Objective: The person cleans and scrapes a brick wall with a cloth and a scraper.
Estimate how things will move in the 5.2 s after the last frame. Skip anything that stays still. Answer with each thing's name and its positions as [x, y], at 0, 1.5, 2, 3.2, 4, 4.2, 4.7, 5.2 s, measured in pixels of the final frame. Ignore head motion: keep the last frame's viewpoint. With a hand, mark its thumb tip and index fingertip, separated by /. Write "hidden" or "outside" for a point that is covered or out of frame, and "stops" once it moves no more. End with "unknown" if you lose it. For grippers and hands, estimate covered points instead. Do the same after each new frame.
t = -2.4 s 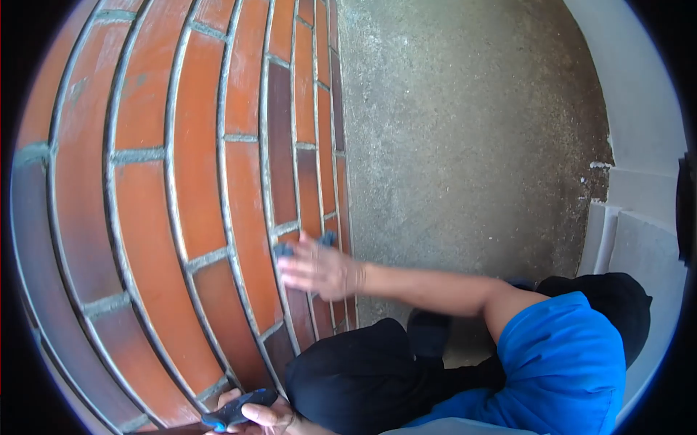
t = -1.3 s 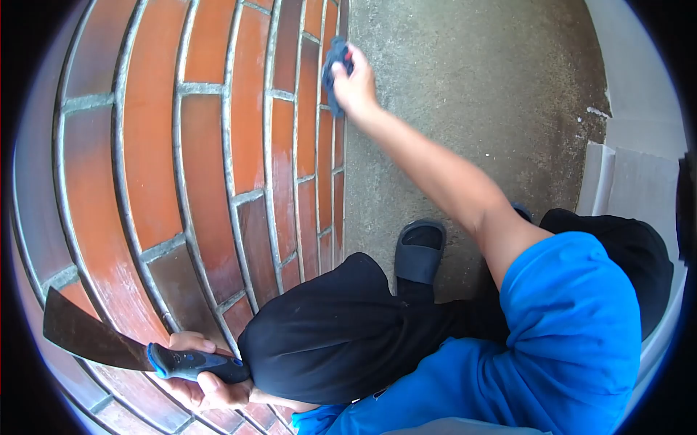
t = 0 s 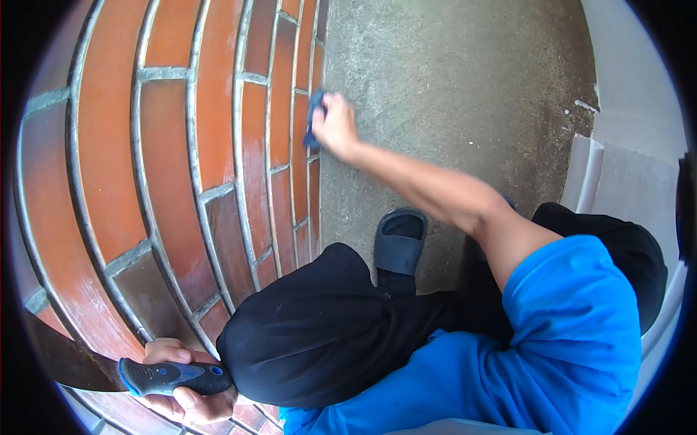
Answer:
dark grey cloth with red trim: [315, 116] [272, 110] [264, 67] [179, 324] [147, 315] [28, 189] [46, 91] [74, 151]
metal scraper with blue and black handle: [122, 374] [132, 380] [135, 382] [151, 427] outside outside outside outside
left hand: [177, 392]/[128, 356] [183, 402]/[127, 361] [186, 404]/[129, 365] [211, 434]/[145, 402] outside/[158, 424] outside/[161, 427] outside/[162, 428] outside/[175, 427]
right hand: [319, 110]/[320, 106] [273, 138]/[272, 125] [266, 96]/[271, 87] [182, 300]/[166, 317] [152, 327]/[150, 330] [43, 218]/[44, 217] unknown

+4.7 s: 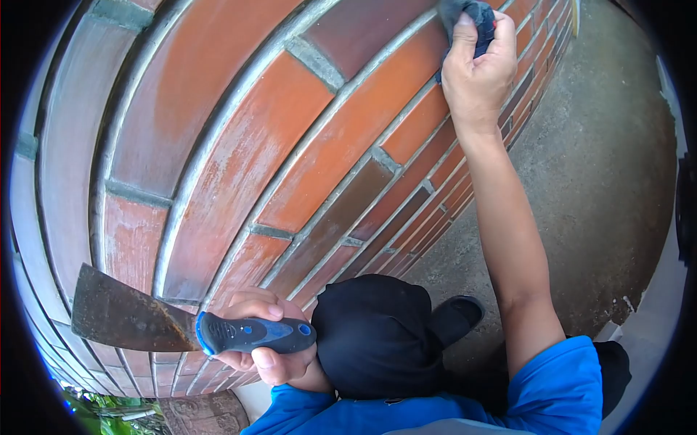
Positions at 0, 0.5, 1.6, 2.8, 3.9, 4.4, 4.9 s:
dark grey cloth with red trim: [468, 22] [446, 75] [543, 50] outside hidden hidden [667, 183]
metal scraper with blue and black handle: [192, 331] [193, 336] [217, 333] [316, 220] hidden hidden [560, 113]
left hand: [265, 366]/[205, 303] [268, 371]/[225, 315] [316, 380]/[198, 307] [349, 283]/[309, 196] unknown
right hand: [455, 27]/[465, 9] [429, 85]/[437, 79] [530, 54]/[538, 51] outside unknown

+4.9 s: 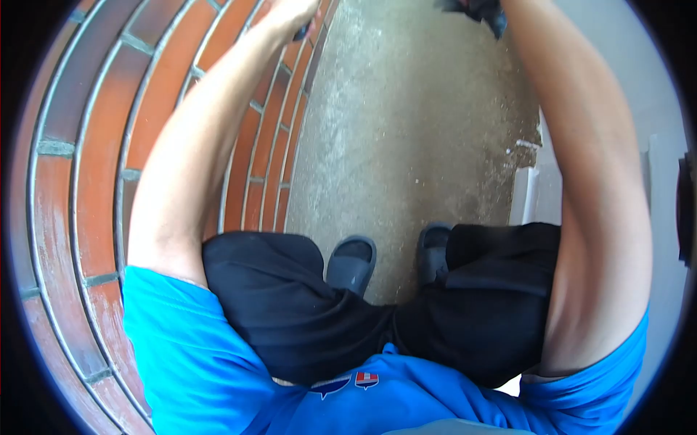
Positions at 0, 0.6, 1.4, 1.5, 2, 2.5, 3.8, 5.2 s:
dark grey cloth with red trim: [477, 10] [456, 4] [448, 5] [448, 5] [450, 7] [453, 6] [448, 4] outside
metal scraper with blue and black handle: [303, 29] [345, 32] [334, 39] [333, 38] [330, 36] [328, 33] [326, 36] [336, 33]
left hand: [318, 0]/[313, 15] [328, 42]/[319, 38] [318, 46]/[312, 44] [319, 46]/[311, 43] [316, 45]/[308, 42] [312, 43]/[305, 41] [309, 45]/[305, 44] [326, 46]/[310, 58]
right hand: outside [451, 2]/outside [447, 4]/[441, 1] [448, 4]/[442, 1] [448, 7]/[443, 4] [450, 6]/[444, 2] [442, 3]/[443, 1] outside

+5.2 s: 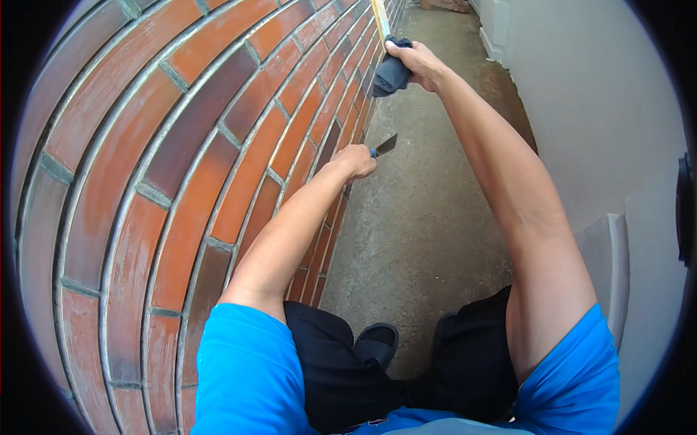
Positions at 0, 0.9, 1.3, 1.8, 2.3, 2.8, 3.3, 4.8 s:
dark grey cloth with red trim: [392, 70] [327, 45] [303, 29] [301, 35] [211, 162] [331, 85] [337, 66] [306, 173]
metal scraper with blue and black handle: [377, 151] hidden hidden hidden [396, 172] [390, 175] [383, 177] hidden
left hand: [369, 162]/[356, 171] [368, 173]/[369, 174] [372, 174]/[371, 171] [390, 171]/[385, 154] [389, 179]/[384, 179] [381, 178]/[378, 169] [370, 185]/[370, 186] [384, 233]/[385, 227]
right hand: [383, 48]/[387, 56] [322, 48]/[330, 42] [301, 37]/[308, 27] [296, 43]/[303, 35] [227, 164]/[228, 157] [326, 94]/[334, 88] [333, 65]/[339, 63] [308, 178]/[310, 167]

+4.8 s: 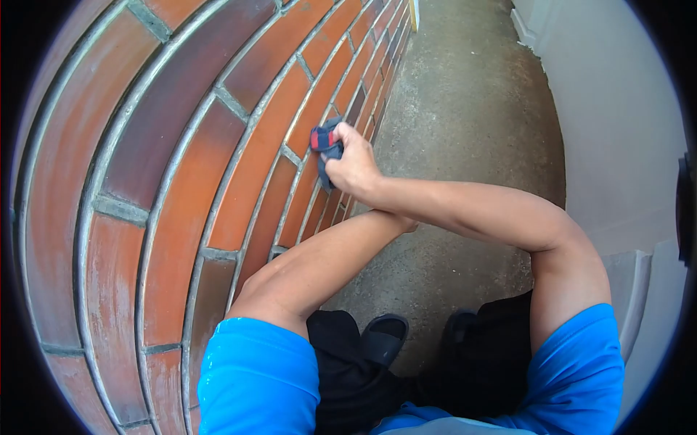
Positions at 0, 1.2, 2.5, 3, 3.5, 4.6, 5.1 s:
dark grey cloth with red trim: [328, 150] [525, 34] [519, 125] [515, 124] [511, 118] stops
left hand: [406, 221]/[407, 213] [404, 146]/[402, 140] [427, 152]/[409, 142] [407, 144]/[404, 138] [406, 143]/[403, 136] [399, 148]/[394, 141] [393, 148]/[391, 142]
right hand: [329, 157]/[333, 143] [521, 13]/[518, 13] [517, 123]/[519, 128] [513, 121]/[516, 127] [507, 116]/[510, 121] [511, 117]/[513, 122] [506, 119]/[506, 122]

